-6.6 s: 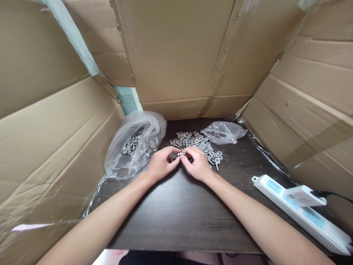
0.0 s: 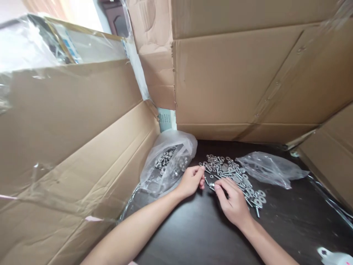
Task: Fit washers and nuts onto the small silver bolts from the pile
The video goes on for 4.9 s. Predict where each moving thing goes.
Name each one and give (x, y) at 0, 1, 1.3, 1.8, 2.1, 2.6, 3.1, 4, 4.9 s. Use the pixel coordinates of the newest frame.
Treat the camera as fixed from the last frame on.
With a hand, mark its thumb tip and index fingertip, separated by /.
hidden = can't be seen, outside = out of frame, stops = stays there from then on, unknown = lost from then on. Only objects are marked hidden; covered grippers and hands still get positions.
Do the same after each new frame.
left hand: (207, 165)/(203, 178) (214, 169)/(212, 176) (210, 166)/(213, 174) (217, 179)/(215, 180) (215, 179)/(216, 179) (216, 180)/(210, 182) (211, 176)/(198, 180) (215, 179)/(205, 186) (214, 183)/(207, 188)
right hand: (216, 184)/(216, 192) (219, 183)/(219, 193) (219, 183)/(219, 193) (222, 185)/(223, 195) (221, 185)/(222, 195) (221, 185)/(222, 196) (221, 181)/(220, 189) (218, 181)/(216, 185) (219, 183)/(214, 182)

